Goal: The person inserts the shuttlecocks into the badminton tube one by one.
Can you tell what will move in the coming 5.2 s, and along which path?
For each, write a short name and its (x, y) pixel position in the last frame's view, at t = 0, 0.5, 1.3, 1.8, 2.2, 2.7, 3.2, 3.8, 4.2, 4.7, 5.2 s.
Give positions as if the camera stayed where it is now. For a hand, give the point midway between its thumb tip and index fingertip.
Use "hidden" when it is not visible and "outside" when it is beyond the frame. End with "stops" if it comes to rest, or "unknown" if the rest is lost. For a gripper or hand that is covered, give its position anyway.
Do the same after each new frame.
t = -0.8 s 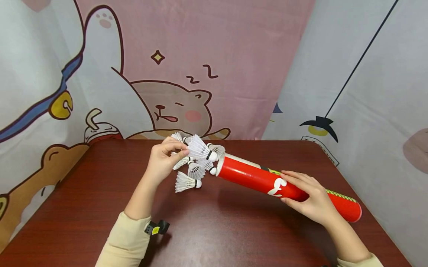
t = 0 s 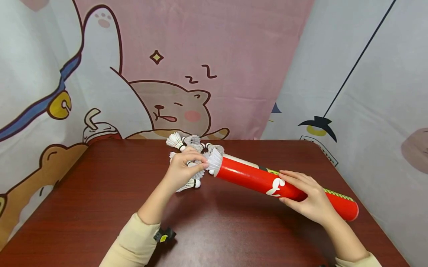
left hand: (212, 166) (218, 170) (221, 178) (218, 174) (200, 157) (181, 151) (176, 156) (178, 159) (180, 161) (177, 159) (177, 151)

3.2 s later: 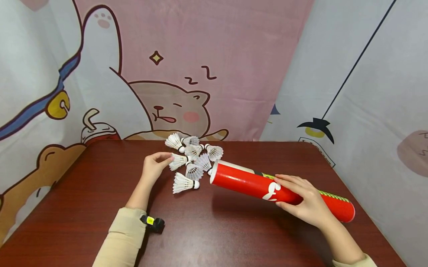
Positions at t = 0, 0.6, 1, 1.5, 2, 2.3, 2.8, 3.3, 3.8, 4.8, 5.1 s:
white shuttlecock: (179, 161) (179, 161) (180, 158) (179, 158) (182, 151) (192, 149) (204, 157) (214, 162) (218, 168) hidden hidden
left hand: (176, 157) (177, 160) (179, 162) (177, 159) (176, 151) (184, 150) (194, 155) (205, 164) (214, 172) (222, 182) (218, 177)

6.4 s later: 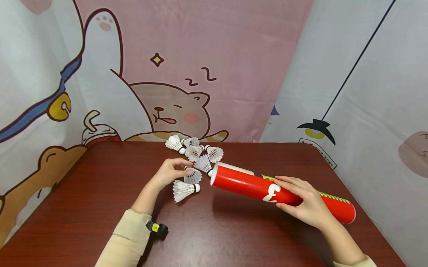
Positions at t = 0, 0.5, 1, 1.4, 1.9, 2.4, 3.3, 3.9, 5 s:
white shuttlecock: (193, 175) (192, 175) (187, 171) (184, 170) (184, 164) (192, 163) (207, 175) (210, 179) hidden
left hand: (196, 169) (195, 172) (188, 168) (184, 163) (182, 157) (189, 155) (211, 167) (217, 173) (218, 173)

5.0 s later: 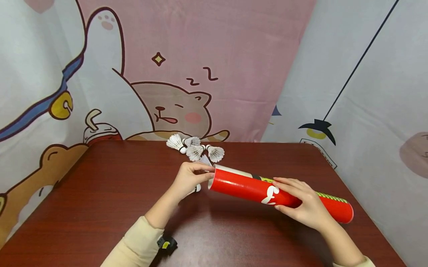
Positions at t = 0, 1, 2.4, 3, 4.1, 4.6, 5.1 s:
white shuttlecock: (196, 188) (196, 188) (183, 187) (189, 181) (203, 183) (206, 183) hidden
left hand: (218, 173) (180, 176) (181, 178) (185, 174) (210, 175) (216, 174) (220, 176)

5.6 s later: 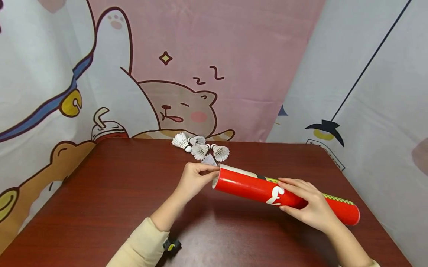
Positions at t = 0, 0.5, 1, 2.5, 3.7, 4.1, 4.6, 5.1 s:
white shuttlecock: (209, 161) (209, 161) (209, 161) (202, 156) (219, 166) (220, 171) hidden hidden
left hand: (224, 172) (212, 159) (209, 157) (201, 158) (217, 168) (225, 174) (231, 178) (229, 175)

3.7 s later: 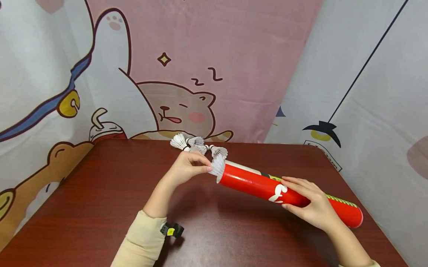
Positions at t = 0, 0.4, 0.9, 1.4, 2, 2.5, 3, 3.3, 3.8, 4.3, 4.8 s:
left hand: (215, 168) (224, 174) (229, 179) (227, 176) (198, 154) (178, 142) (174, 140) (174, 140) (177, 145) (177, 149) (171, 148)

